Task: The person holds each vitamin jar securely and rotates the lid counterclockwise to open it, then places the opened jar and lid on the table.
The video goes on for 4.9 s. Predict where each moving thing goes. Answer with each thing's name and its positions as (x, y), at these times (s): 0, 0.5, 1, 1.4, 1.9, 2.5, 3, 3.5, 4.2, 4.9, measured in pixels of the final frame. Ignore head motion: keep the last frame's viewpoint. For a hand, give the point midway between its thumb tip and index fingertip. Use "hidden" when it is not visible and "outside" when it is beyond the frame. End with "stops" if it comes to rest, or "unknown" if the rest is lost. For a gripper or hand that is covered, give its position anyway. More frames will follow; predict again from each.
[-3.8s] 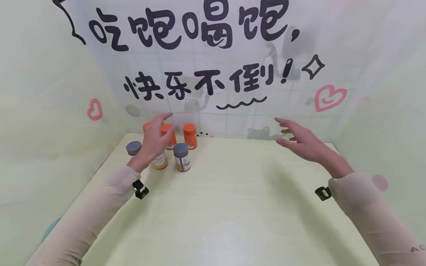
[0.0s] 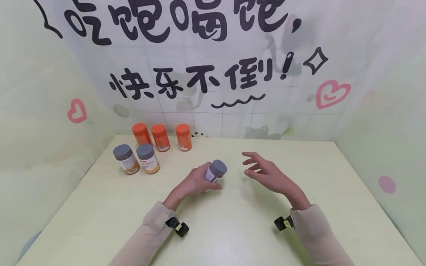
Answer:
white-labeled vitamin jar: (213, 175) (219, 178) (222, 180) (224, 183) (228, 184) stops
gray jar lid: (218, 168) (225, 171) (229, 174) (232, 176) (236, 177) stops
left hand: (213, 178) (219, 179) (221, 182) (224, 186) (228, 185) (228, 192) (226, 193) stops
right hand: (237, 162) (235, 163) (228, 164) (223, 171) (230, 179) (228, 183) stops

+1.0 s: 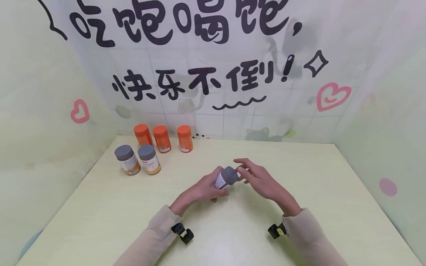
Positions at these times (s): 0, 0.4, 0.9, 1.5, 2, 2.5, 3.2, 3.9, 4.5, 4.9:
white-labeled vitamin jar: (223, 181) (226, 183) (230, 185) stops
gray jar lid: (230, 175) (233, 177) (237, 178) stops
left hand: (222, 183) (225, 187) (229, 186) (229, 193) stops
right hand: (229, 165) (224, 172) (231, 180) (229, 184) (231, 185) (229, 185) (228, 185) (228, 184) (227, 182) (229, 181)

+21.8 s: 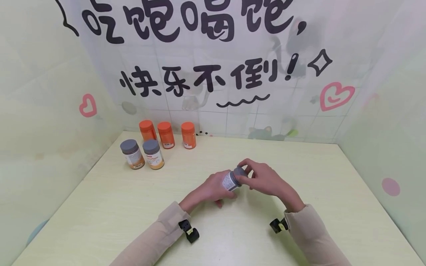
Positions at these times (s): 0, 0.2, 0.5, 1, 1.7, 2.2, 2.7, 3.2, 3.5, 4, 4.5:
white-labeled vitamin jar: (231, 182) (231, 182) (231, 182) (231, 182) (231, 182) (232, 182) (232, 182) (235, 183) (241, 175) (266, 160) (286, 154)
gray jar lid: (240, 174) (239, 175) (239, 175) (240, 174) (240, 175) (241, 175) (244, 173) (271, 158) (296, 148) (322, 146) (328, 146)
left hand: (230, 188) (230, 188) (231, 188) (230, 189) (231, 188) (231, 188) (231, 189) (233, 190) (243, 181) (264, 158) (283, 153)
right hand: (231, 173) (229, 173) (229, 172) (232, 175) (228, 175) (231, 176) (236, 176) (261, 159) (285, 148) (309, 143) (317, 144)

